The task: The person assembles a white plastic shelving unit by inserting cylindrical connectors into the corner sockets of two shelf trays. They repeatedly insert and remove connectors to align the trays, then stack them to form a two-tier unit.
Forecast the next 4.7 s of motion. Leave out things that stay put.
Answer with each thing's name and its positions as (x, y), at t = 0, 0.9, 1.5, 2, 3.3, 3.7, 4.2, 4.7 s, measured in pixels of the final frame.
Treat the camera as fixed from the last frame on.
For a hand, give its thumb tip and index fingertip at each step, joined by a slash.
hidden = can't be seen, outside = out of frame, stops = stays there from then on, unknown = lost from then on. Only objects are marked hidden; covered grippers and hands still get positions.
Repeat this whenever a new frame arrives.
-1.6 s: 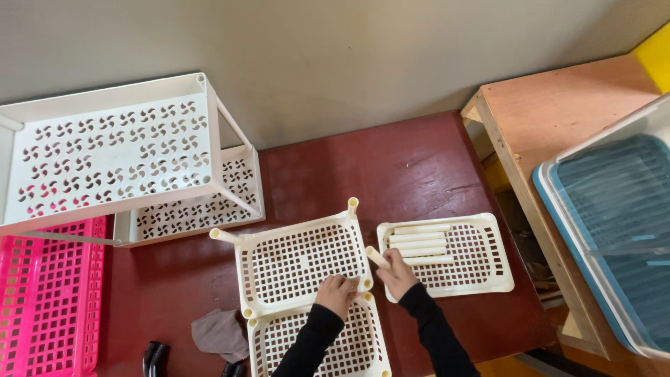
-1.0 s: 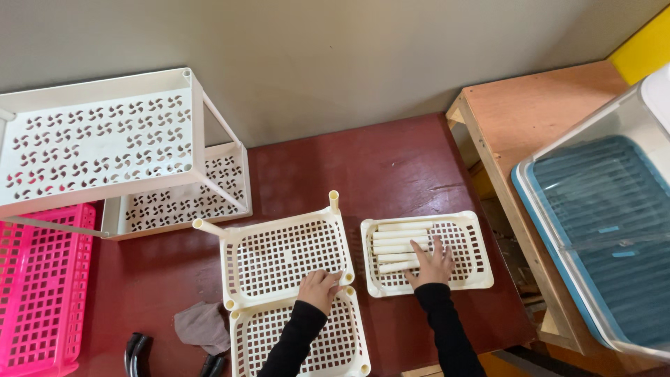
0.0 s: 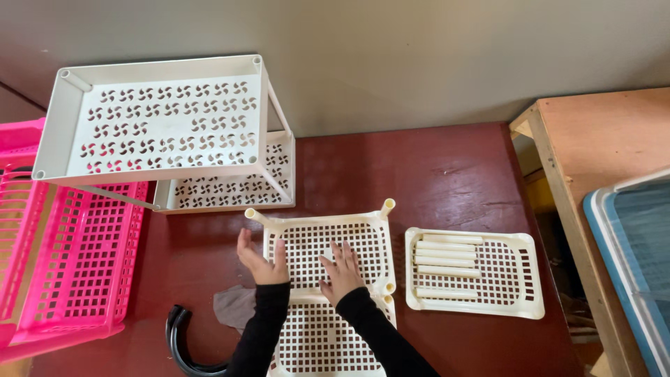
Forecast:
long cream plastic tube: (261, 219) (250, 210) (248, 214) (253, 216) (255, 219) (254, 212) (245, 210) (292, 227)
left hand: (283, 242)/(248, 229) (269, 204)/(263, 216) (269, 212)/(261, 222) (275, 210)/(269, 223) (277, 217)/(263, 225) (270, 201)/(269, 214) (264, 194)/(266, 205) (300, 242)/(297, 229)
right hand: (320, 282)/(322, 256) (310, 281)/(313, 250) (309, 281)/(313, 252) (308, 280)/(309, 251) (306, 277)/(308, 250) (306, 276)/(309, 248) (306, 276)/(310, 248) (314, 269)/(317, 246)

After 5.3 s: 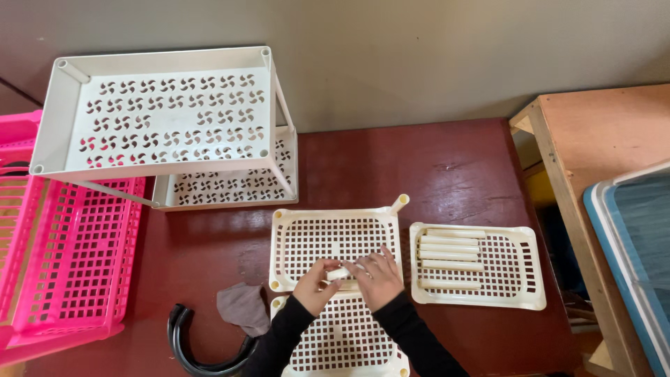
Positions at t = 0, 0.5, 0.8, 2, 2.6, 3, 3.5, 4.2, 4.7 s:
long cream plastic tube: (341, 273) (434, 281) (437, 280) hidden hidden hidden hidden (443, 277) hidden
left hand: (339, 284)/(337, 266) (351, 295)/(348, 264) (350, 298)/(350, 264) (352, 297)/(351, 261) (353, 297)/(352, 262) (354, 296)/(354, 263) (362, 308)/(352, 263) (361, 307)/(351, 262) (365, 302)/(355, 261)
right hand: (361, 275)/(349, 261) (442, 288)/(429, 274) (445, 289)/(433, 273) (387, 217)/(392, 212) (385, 216)/(386, 212) (385, 218)/(389, 201) (382, 203)/(392, 213) (381, 202)/(387, 215) (390, 211)/(395, 218)

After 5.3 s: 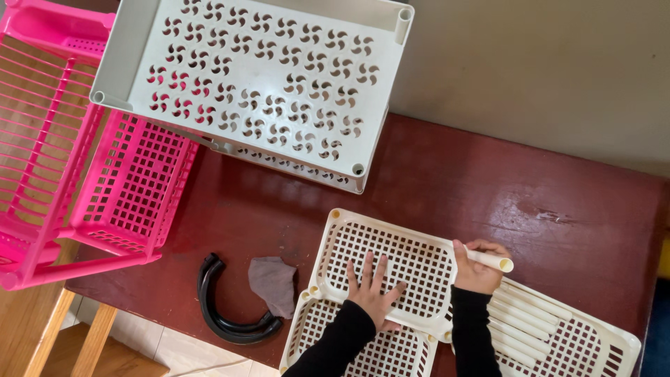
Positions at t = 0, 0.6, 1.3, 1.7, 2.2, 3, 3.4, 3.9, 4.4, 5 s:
long cream plastic tube: (487, 259) (486, 258) (486, 260) (486, 261) (486, 258) (490, 263) (487, 266) (495, 262) (509, 267) (487, 349)
left hand: (400, 331)/(404, 282) (397, 333)/(402, 284) (392, 331)/(401, 286) (391, 328)/(401, 286) (391, 329)/(400, 287) (392, 329)/(402, 285) (392, 328)/(402, 286) (393, 329)/(401, 285) (391, 327)/(399, 283) (385, 337)/(396, 292)
right hand: (457, 244)/(477, 249) (459, 242)/(468, 255) (464, 256)/(469, 251) (462, 259)/(471, 253) (463, 255)/(465, 250) (471, 265)/(465, 261) (470, 268)/(466, 264) (471, 260)/(469, 257) (480, 264)/(478, 259) (500, 361)/(495, 345)

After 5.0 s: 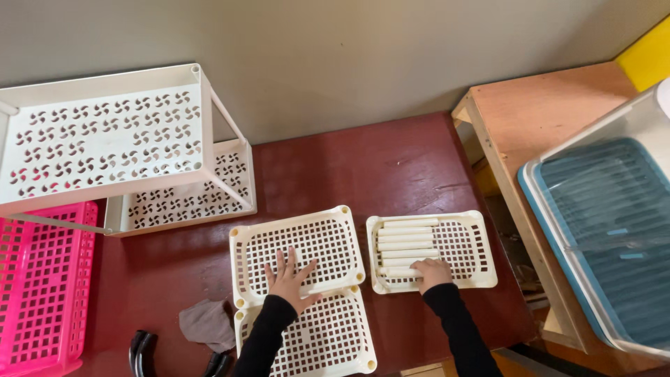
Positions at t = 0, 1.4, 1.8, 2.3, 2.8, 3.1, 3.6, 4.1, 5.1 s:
short cream plastic leg: hidden hidden hidden hidden (236, 289) (239, 291) (236, 288) (247, 304) (246, 299)
short cream plastic leg: hidden hidden hidden hidden (346, 263) (348, 262) (347, 261) (351, 265) (358, 274)
left hand: (321, 298)/(315, 260) (255, 294)/(241, 277) (254, 304)/(233, 280) (234, 292)/(220, 267) (225, 274)/(210, 249) (224, 272)/(212, 246) (230, 280)/(207, 249) (238, 269)/(226, 243) (247, 310)/(254, 287)
right hand: (421, 277)/(413, 268) (348, 294)/(344, 273) (352, 284)/(358, 255) (357, 260)/(372, 243) (346, 240)/(358, 217) (340, 238)/(353, 210) (343, 240)/(356, 211) (342, 237)/(357, 220) (297, 297)/(272, 271)

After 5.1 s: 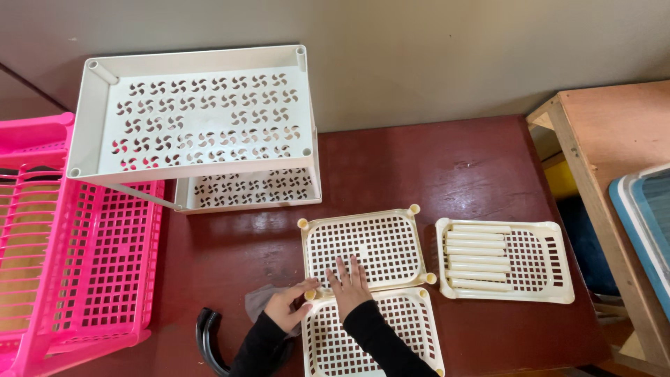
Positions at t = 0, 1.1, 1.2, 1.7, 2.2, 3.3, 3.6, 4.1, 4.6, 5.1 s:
short cream plastic leg: (311, 294) (308, 296) (308, 296) (313, 288) (391, 293) (508, 257) stops
left hand: (308, 305)/(316, 282) (317, 292)/(300, 297) (316, 291)/(299, 297) (317, 288)/(311, 278) (388, 295)/(381, 276) (407, 307)/(408, 272) stops
right hand: (355, 297)/(330, 267) (352, 299)/(326, 270) (353, 299)/(326, 270) (349, 301)/(328, 273) (391, 304)/(392, 282) (430, 286)/(427, 264) (411, 284)/(411, 272) (410, 284)/(416, 277) (411, 284)/(418, 275) (415, 274)/(424, 270)

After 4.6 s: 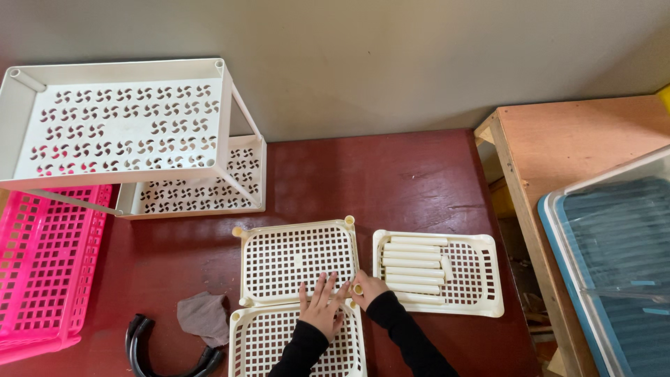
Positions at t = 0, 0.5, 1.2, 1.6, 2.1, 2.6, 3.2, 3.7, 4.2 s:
short cream plastic leg: (358, 289) (361, 277) (471, 266) (475, 262) stops
left hand: (341, 316)/(348, 281) (341, 315)/(347, 281) (341, 313)/(346, 279) (345, 316)/(339, 261) (344, 307)/(340, 255) stops
right hand: (351, 291)/(359, 283) (351, 282)/(360, 278) (456, 264)/(468, 257) (371, 243)/(380, 230) (349, 230)/(357, 214) (350, 224)/(357, 221) stops

